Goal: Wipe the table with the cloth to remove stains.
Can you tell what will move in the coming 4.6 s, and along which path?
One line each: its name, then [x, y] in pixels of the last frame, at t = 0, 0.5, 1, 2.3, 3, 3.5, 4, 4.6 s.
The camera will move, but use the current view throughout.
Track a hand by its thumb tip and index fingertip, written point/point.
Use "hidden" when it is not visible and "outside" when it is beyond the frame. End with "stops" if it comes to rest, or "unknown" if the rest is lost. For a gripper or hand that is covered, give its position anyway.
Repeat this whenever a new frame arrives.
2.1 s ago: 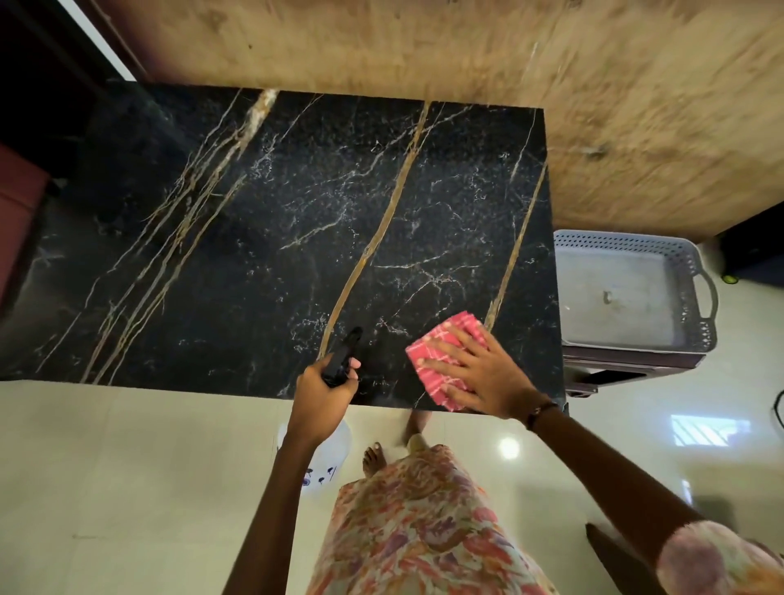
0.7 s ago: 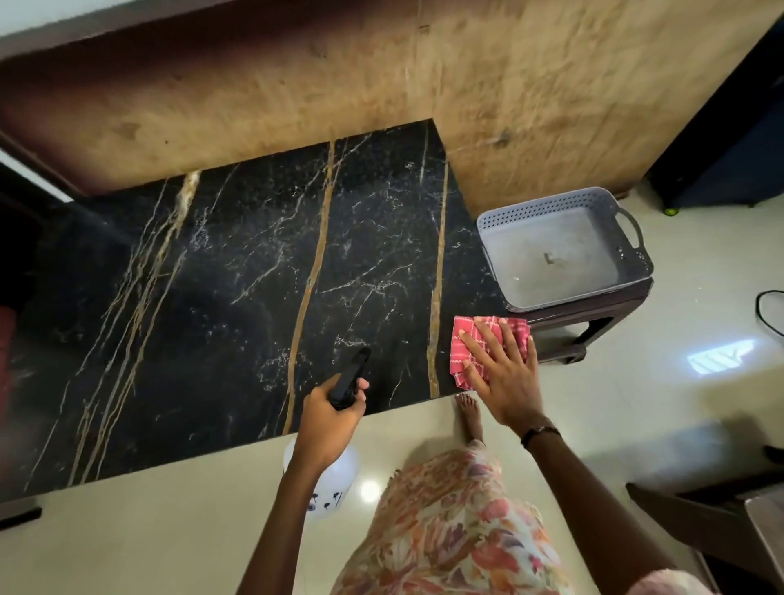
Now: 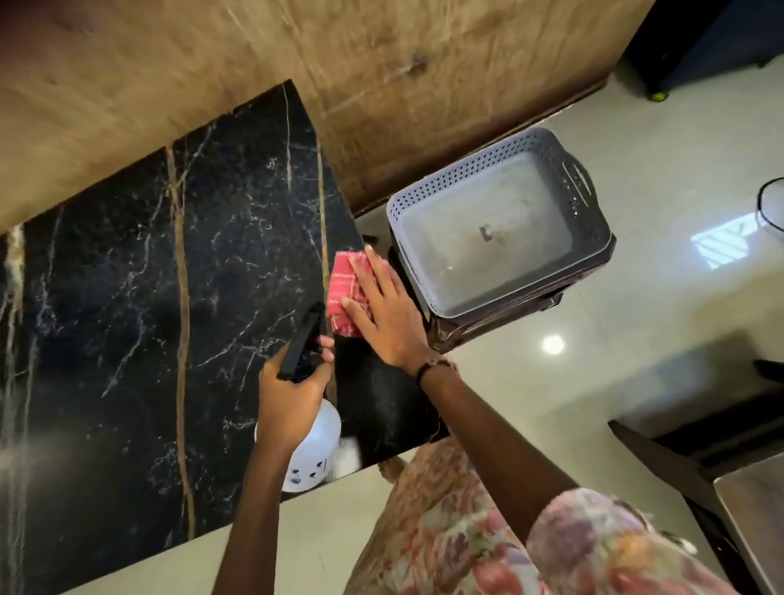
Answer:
red checked cloth: [353, 293] [366, 291] [304, 151] [254, 103] [91, 192] [148, 163] [16, 238] outside
white spray bottle with black trigger: [300, 417] [307, 328] [289, 268] [132, 263] [2, 303] outside outside outside
left hand: [327, 360]/[336, 346] [325, 286]/[336, 270] [304, 235]/[318, 214] [155, 217]/[154, 205] [22, 258]/[15, 244] [4, 287]/outside outside outside
right hand: [346, 300]/[358, 256] [342, 321]/[373, 259] [282, 170]/[318, 126] [218, 111]/[259, 81] [50, 221]/[80, 182] [104, 182]/[144, 145] outside/[8, 227] outside

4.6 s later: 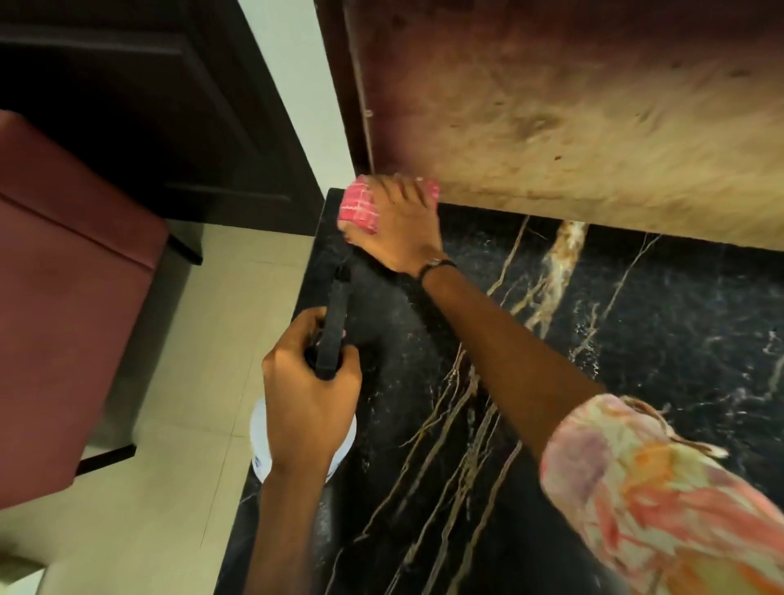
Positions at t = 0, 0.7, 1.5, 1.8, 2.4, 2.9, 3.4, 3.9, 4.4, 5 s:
red checked cloth: [382, 205] [313, 239] [272, 383] [258, 412] [233, 501] outside outside outside outside outside
white spray bottle with black trigger: [310, 405] [174, 488] outside outside outside outside outside outside outside outside
left hand: [347, 338]/[354, 324] [213, 418]/[209, 394] [177, 535]/[174, 504] [173, 576]/[164, 544] outside outside outside outside outside outside
right hand: [345, 226]/[372, 183] [312, 253]/[302, 222] [263, 385]/[270, 354] [246, 412]/[266, 381] [218, 504]/[244, 458] outside outside outside outside outside

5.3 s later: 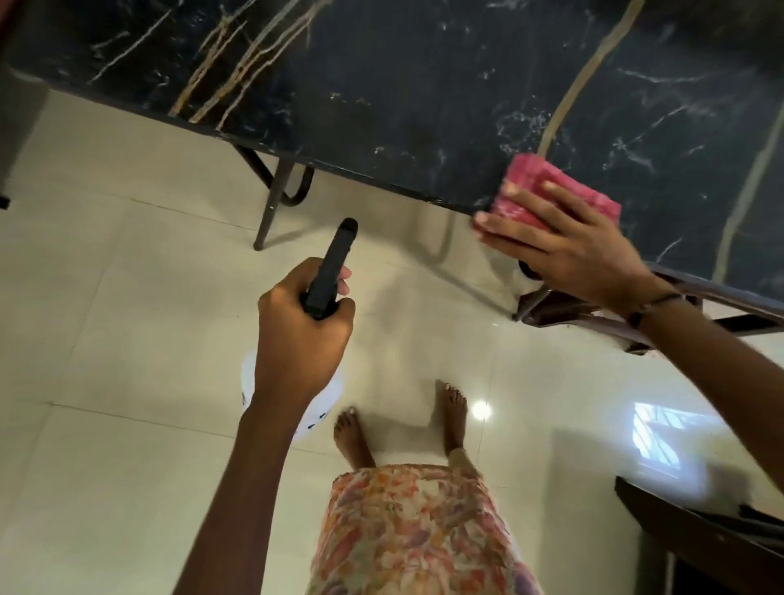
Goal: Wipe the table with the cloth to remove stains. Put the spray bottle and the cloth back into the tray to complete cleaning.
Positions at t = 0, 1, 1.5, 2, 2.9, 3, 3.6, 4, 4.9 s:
red checked cloth: [554, 204] [755, 280] [758, 289] [655, 242] [354, 122] stops
white spray bottle with black trigger: [300, 356] [586, 332] [650, 320] [627, 312] outside outside outside outside outside
left hand: [343, 305]/[350, 287] [622, 294]/[639, 277] [691, 278]/[693, 261] [645, 244]/[693, 220] outside outside outside outside outside
right hand: [535, 235]/[483, 223] [747, 301]/[708, 294] [770, 307]/[737, 276] [673, 225]/[628, 201] [318, 75]/[319, 25] [330, 78]/[332, 26] outside outside outside

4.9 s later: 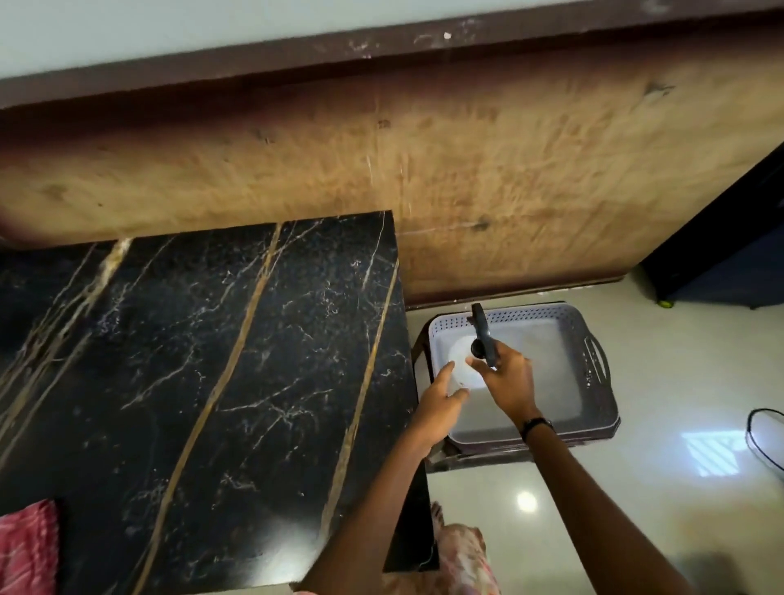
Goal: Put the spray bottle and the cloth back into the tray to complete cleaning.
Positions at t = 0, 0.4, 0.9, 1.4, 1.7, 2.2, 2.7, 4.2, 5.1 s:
red checked cloth: [18, 555] [18, 555] [18, 555] [18, 555] [18, 555] [15, 558] [28, 552] [236, 416] [535, 363]
white spray bottle with black trigger: [474, 356] [474, 373] stops
left hand: [469, 387]/[456, 356] [459, 396]/[446, 370] [429, 397]/[430, 374] [144, 487]/[156, 464] outside outside outside [182, 421]/[181, 401] [535, 381]/[528, 363]
right hand: [469, 361]/[475, 345] [471, 380]/[477, 368] [515, 372]/[520, 350] [169, 470]/[158, 444] [29, 531]/[34, 504] outside/[17, 538] outside/[16, 552] [221, 418]/[245, 397] [540, 352]/[547, 346]

